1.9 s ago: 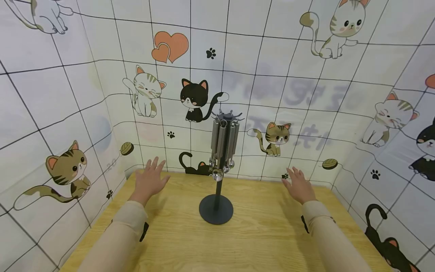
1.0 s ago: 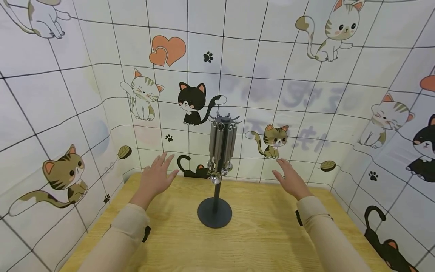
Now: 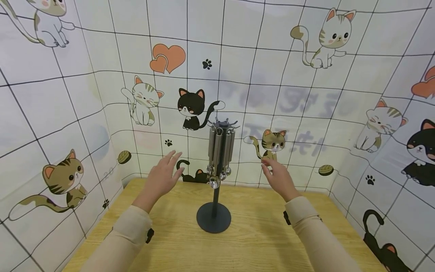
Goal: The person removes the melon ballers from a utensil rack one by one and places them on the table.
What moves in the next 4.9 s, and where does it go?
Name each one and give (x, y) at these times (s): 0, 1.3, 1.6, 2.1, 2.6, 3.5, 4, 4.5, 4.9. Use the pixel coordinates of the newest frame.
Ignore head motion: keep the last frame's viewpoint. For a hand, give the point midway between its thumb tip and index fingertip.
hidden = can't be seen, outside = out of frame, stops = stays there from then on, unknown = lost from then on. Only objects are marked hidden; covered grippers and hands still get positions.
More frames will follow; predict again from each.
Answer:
left hand: (185, 161) (203, 154) (207, 152) (211, 147) (213, 148) (215, 145) (214, 145) (214, 142) (212, 141)
right hand: (264, 162) (242, 128) (239, 120) (233, 118) (231, 122) (232, 123) stops

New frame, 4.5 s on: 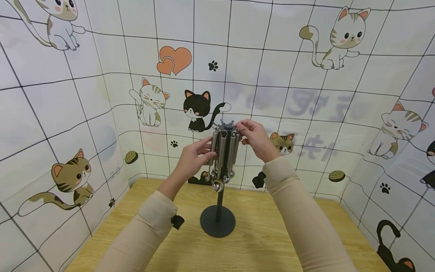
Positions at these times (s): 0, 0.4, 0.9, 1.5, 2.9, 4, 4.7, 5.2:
small steel melon baller: (212, 153) (211, 154) (201, 156) (184, 161) (157, 180) (139, 197) (132, 208) (129, 205)
left hand: (218, 144) (216, 143) (206, 144) (189, 151) (160, 169) (144, 187) (137, 200) (135, 201)

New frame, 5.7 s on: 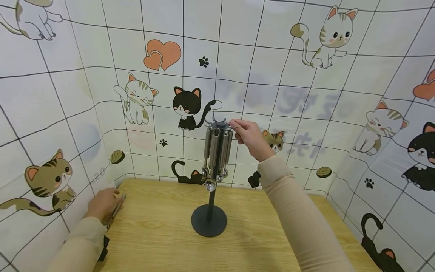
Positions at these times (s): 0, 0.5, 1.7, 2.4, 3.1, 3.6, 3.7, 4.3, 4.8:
medium steel melon baller: (207, 151) (207, 151) (207, 151) (205, 152) (204, 155) (204, 155) (203, 155) (200, 154) (192, 159)
left hand: (124, 196) (153, 171) (210, 144) (211, 139) (209, 138) (209, 137) (208, 137) (205, 137) (199, 140)

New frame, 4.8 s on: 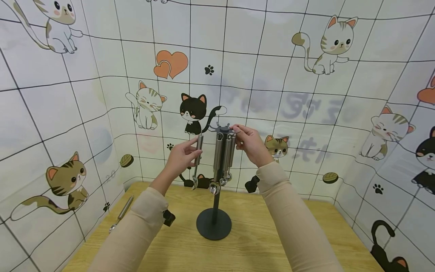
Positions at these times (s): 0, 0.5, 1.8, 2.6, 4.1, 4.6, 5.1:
medium steel melon baller: (197, 161) (187, 165) (156, 188) (146, 203) (137, 215) (136, 216) hidden
left hand: (203, 144) (193, 150) (160, 172) (153, 185) (143, 206) (142, 206) unknown

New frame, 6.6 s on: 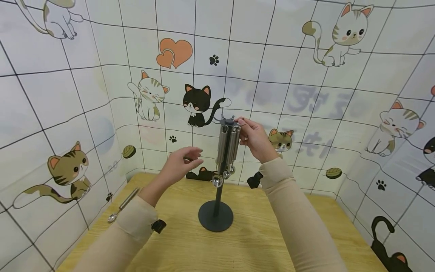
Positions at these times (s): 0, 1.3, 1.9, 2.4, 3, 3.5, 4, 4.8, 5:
large steel melon baller: (221, 156) (221, 157) (218, 156) (214, 154) (206, 160) (193, 170) (178, 180) (165, 194) (163, 198)
left hand: (204, 156) (229, 146) (225, 146) (222, 142) (214, 144) (199, 151) (183, 160) (170, 172) (169, 176)

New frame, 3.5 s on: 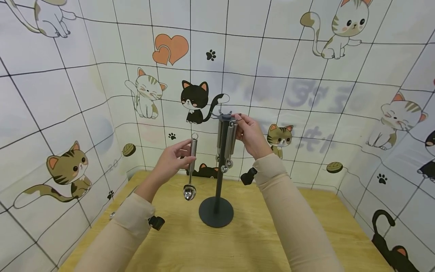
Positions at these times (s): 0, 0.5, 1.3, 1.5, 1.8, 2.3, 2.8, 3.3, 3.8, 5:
large steel melon baller: (192, 168) (177, 178) (165, 192) (163, 196) (160, 200) (160, 202) (158, 205) (154, 206) (150, 206) (146, 207)
left hand: (197, 149) (182, 157) (169, 170) (168, 173) (166, 177) (166, 183) (165, 187) (161, 191) (157, 192) (156, 185)

